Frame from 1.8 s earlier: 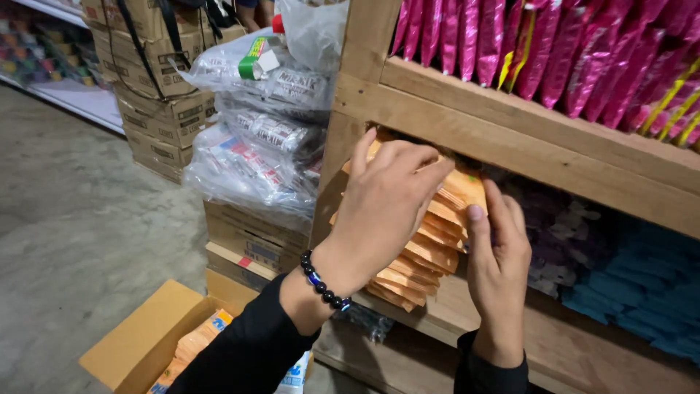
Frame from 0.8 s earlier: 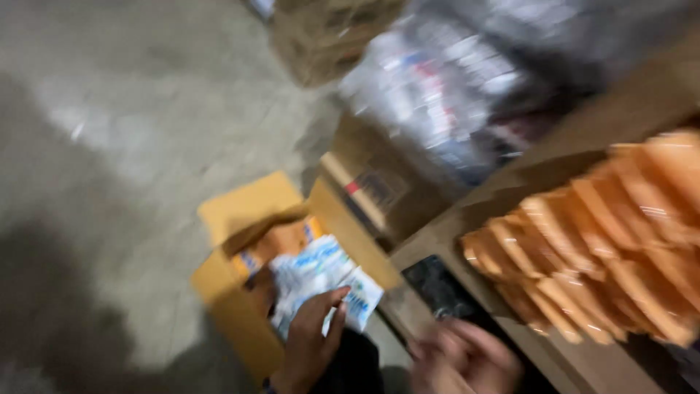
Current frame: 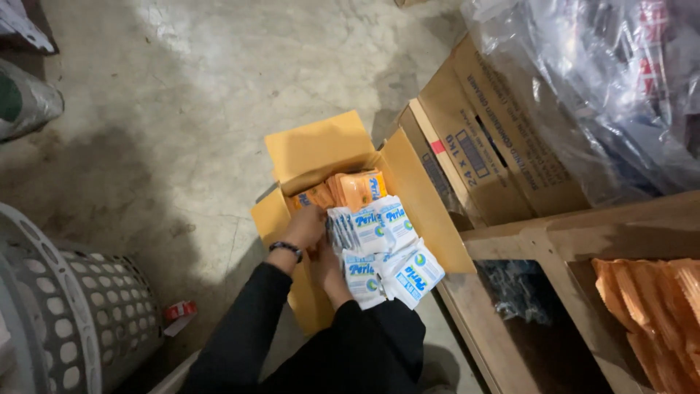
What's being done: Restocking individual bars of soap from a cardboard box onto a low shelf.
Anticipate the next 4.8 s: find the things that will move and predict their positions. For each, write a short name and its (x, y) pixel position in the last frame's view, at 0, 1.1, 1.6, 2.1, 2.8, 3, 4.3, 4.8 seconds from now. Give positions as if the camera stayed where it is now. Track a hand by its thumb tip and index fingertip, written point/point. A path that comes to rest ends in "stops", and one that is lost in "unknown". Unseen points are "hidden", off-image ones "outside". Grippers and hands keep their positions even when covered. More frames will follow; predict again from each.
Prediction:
orange Perla soap bar: hidden (353, 240) (474, 345) (518, 358) (514, 393) (516, 384) outside hidden
left hand: (321, 218)/(320, 222) (351, 229)/(344, 214) (468, 329)/(467, 302) (503, 338)/(504, 326) (505, 357)/(516, 345) (499, 336)/(506, 339) unknown
right hand: (309, 247)/(316, 227) (346, 270)/(367, 239) (500, 348)/(500, 321) (560, 381)/(556, 360) (575, 392)/(574, 383) (584, 393)/(580, 378) outside unknown

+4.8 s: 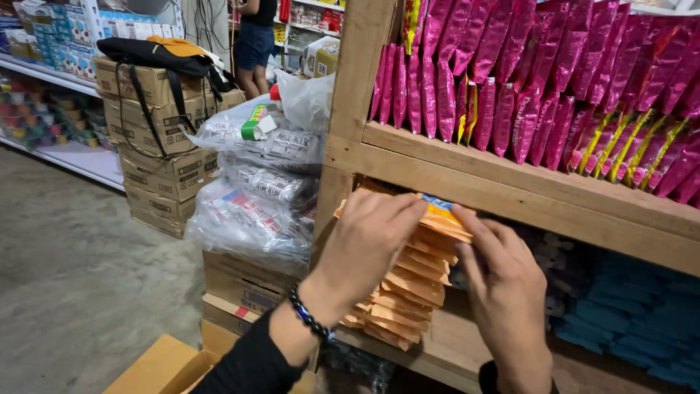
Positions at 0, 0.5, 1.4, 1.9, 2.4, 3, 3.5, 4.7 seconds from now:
orange Perla soap bar: (437, 214) (375, 191) (368, 188) stops
orange Perla soap bar: hidden hidden hidden hidden hidden (234, 379) (487, 287) (433, 207)
left hand: (414, 226)/(422, 200) (354, 200)/(361, 180) outside outside outside outside (497, 346)/(489, 293) (394, 227)/(392, 189)
right hand: (459, 242)/(461, 207) (398, 213)/(404, 196) outside outside outside outside/(278, 372) unknown

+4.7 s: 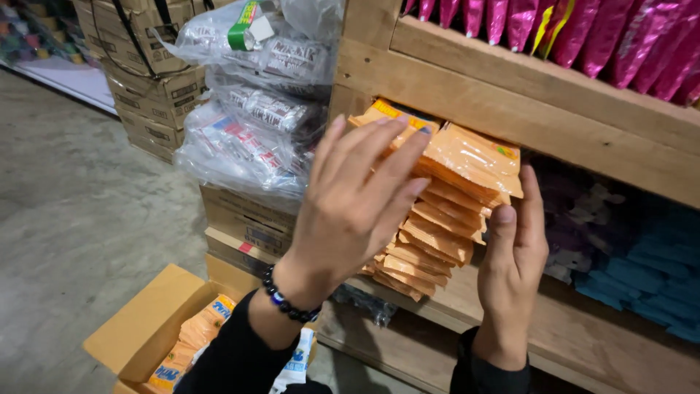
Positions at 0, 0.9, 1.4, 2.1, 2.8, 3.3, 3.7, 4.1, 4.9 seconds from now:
orange Perla soap bar: (472, 160) hidden hidden hidden (480, 134) stops
orange Perla soap bar: hidden hidden hidden (185, 320) (415, 363) (501, 334) (545, 327) (489, 315) (461, 297)
left hand: (418, 183)/(420, 133) (163, 371)/(163, 359) (195, 351)/(190, 345) (179, 334)/(183, 338) outside/(360, 385) (460, 386)/(454, 369) (503, 368)/(493, 332) (451, 331)/(450, 305) (436, 345)/(437, 313)
right hand: (505, 206)/(526, 167) (291, 335)/(290, 321) (210, 363)/(205, 351) (229, 359)/(230, 338) unknown

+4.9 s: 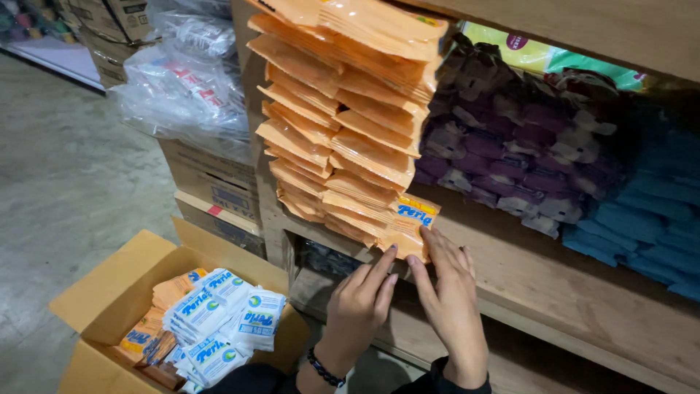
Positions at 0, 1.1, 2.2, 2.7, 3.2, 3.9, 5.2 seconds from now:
orange Perla soap bar: (409, 227) hidden (386, 225) (386, 225) hidden hidden hidden
orange Perla soap bar: hidden hidden (248, 324) (444, 230) (401, 223) (398, 230) (398, 230)
left hand: (394, 279)/(393, 248) (156, 331)/(156, 329) (230, 359)/(161, 357) (417, 300)/(413, 256) (384, 286)/(374, 246) (329, 316)/(328, 292) (176, 320)/(165, 323)
right hand: (414, 258)/(424, 227) (193, 309)/(186, 304) (275, 336)/(301, 279) (478, 243)/(498, 216) (420, 238)/(429, 213) (449, 279)/(449, 264) (178, 325)/(187, 322)

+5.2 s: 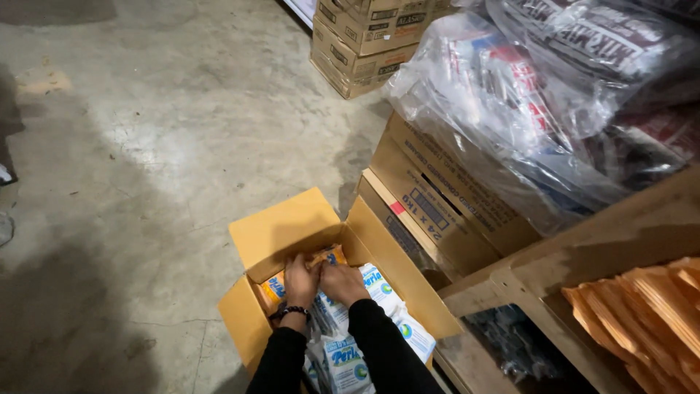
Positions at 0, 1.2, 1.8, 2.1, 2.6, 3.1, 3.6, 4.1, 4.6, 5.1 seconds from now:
orange Perla soap bar: (319, 260) outside outside outside outside outside outside outside stops
left hand: (318, 264)/(308, 261) outside outside outside outside outside outside outside (277, 285)/(276, 281) (284, 288)/(281, 292)
right hand: (322, 272)/(326, 271) outside outside outside outside outside outside outside (299, 332)/(292, 320) (276, 330)/(271, 312)

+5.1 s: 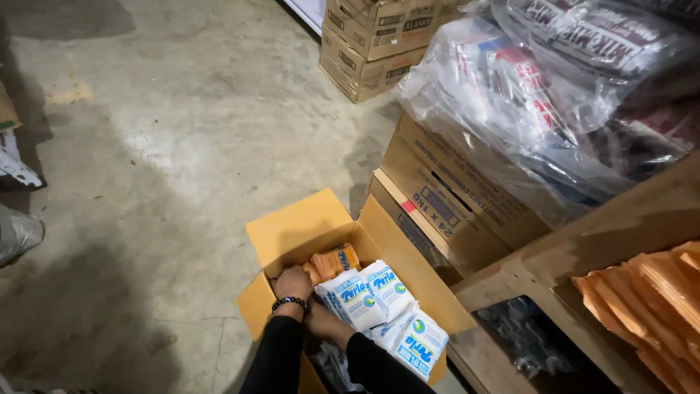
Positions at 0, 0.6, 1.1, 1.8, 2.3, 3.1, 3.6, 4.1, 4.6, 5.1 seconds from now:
orange Perla soap bar: hidden (313, 284) (589, 390) outside outside outside outside hidden hidden hidden
left hand: (305, 272)/(301, 277) (308, 266)/(299, 262) (496, 371)/(496, 352) outside outside outside (356, 310)/(355, 291) (304, 290)/(299, 290) (303, 302)/(302, 305) (320, 291)/(328, 275)
right hand: (297, 310)/(293, 294) (313, 311)/(311, 282) outside outside outside outside (419, 331)/(413, 317) (302, 330)/(291, 320) (315, 350)/(315, 347) (367, 327)/(361, 304)

